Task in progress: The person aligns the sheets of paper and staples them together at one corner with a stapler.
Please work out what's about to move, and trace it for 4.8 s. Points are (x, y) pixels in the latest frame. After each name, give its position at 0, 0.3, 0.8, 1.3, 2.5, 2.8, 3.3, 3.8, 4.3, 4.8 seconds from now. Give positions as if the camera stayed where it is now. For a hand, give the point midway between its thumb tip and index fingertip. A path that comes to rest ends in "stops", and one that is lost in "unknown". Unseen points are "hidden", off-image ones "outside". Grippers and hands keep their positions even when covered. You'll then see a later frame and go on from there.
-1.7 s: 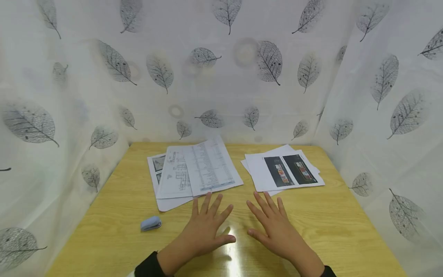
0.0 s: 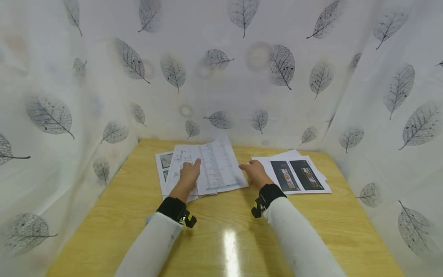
sheet with printed table: (219, 165) (217, 166) (217, 166) (222, 172) (245, 223) (243, 227) stops
left hand: (193, 163) (192, 165) (193, 169) (197, 174) (218, 203) (218, 204) (220, 210) (220, 214) (222, 215) (246, 188)
right hand: (245, 164) (243, 168) (243, 169) (241, 168) (269, 216) (265, 218) (267, 217) (268, 213) (264, 220) (276, 207)

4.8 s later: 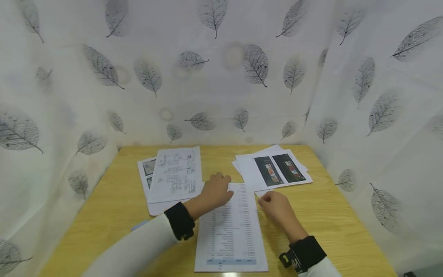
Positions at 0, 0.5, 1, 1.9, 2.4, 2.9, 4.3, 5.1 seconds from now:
sheet with two dark pictures: (273, 170) (273, 170) (275, 170) (281, 170) (279, 165) (260, 164) (228, 209) (227, 221)
left hand: (230, 187) (244, 164) (245, 166) (250, 173) (247, 151) (238, 156) (201, 208) (201, 222)
right hand: (261, 202) (284, 187) (287, 183) (284, 185) (290, 184) (278, 177) (254, 202) (252, 212)

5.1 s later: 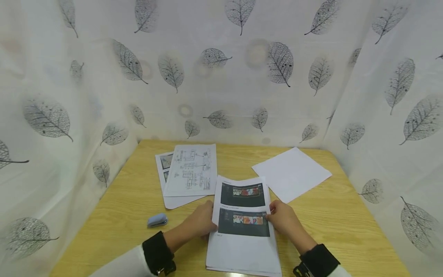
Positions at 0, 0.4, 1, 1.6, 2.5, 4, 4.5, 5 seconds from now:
blank white sheet: (292, 172) (292, 172) (292, 172) (292, 172) (292, 172) (295, 173) (296, 169) (299, 179)
left hand: (216, 220) (216, 221) (220, 217) (221, 216) (258, 194) (264, 164) (268, 162) (273, 169)
right hand: (269, 214) (270, 217) (271, 212) (272, 212) (274, 214) (298, 193) (300, 193) (312, 193)

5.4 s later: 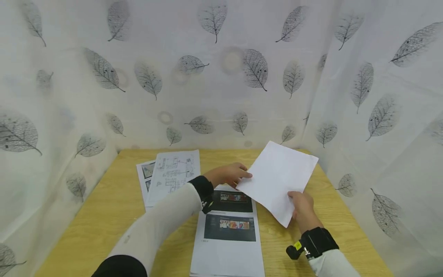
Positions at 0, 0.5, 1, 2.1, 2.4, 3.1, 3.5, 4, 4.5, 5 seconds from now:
blank white sheet: (278, 181) (257, 188) (237, 196) (227, 223) (227, 226) (226, 226) (226, 227) (230, 227) (236, 227) (236, 226)
left hand: (250, 174) (236, 172) (214, 179) (202, 207) (202, 208) (200, 209) (199, 211) (205, 213) (211, 212) (209, 211)
right hand: (295, 193) (277, 193) (265, 192) (253, 214) (253, 217) (254, 221) (257, 216) (258, 215) (263, 213) (264, 212)

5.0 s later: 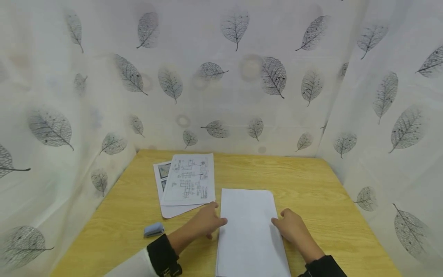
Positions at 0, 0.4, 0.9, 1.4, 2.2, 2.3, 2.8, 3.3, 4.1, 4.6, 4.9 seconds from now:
sheet with technical drawing: (190, 178) (190, 178) (190, 178) (190, 178) (189, 180) (189, 179) (189, 179) (191, 183) (196, 179) (210, 180) (223, 184)
sheet with three photos: (161, 180) (161, 180) (161, 180) (161, 180) (161, 180) (161, 180) (161, 180) (163, 175) (185, 192) stops
left hand: (223, 214) (225, 216) (216, 202) (189, 180) (168, 181) (168, 182) (166, 182) (168, 187) (172, 181) (186, 180) (198, 181)
right hand: (278, 219) (277, 218) (270, 206) (238, 182) (210, 178) (211, 178) (212, 181) (210, 187) (214, 185) (229, 180) (243, 179)

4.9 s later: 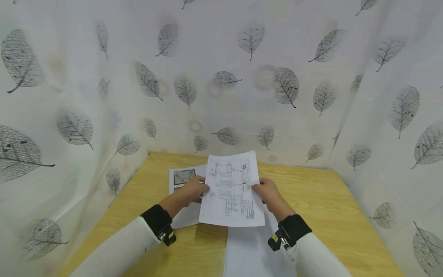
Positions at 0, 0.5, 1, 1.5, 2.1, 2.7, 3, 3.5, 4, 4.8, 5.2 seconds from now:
sheet with technical drawing: (232, 189) (251, 202) (259, 220) (259, 231) (259, 237) (259, 238) (259, 238) (259, 237) (260, 235) stops
left hand: (208, 185) (226, 193) (231, 209) (232, 221) (232, 229) (230, 229) (229, 229) (231, 228) (234, 223) (226, 218) (215, 206)
right hand: (252, 185) (274, 198) (285, 213) (286, 225) (286, 234) (286, 236) (287, 234) (287, 228) (287, 223) (285, 218) (269, 204)

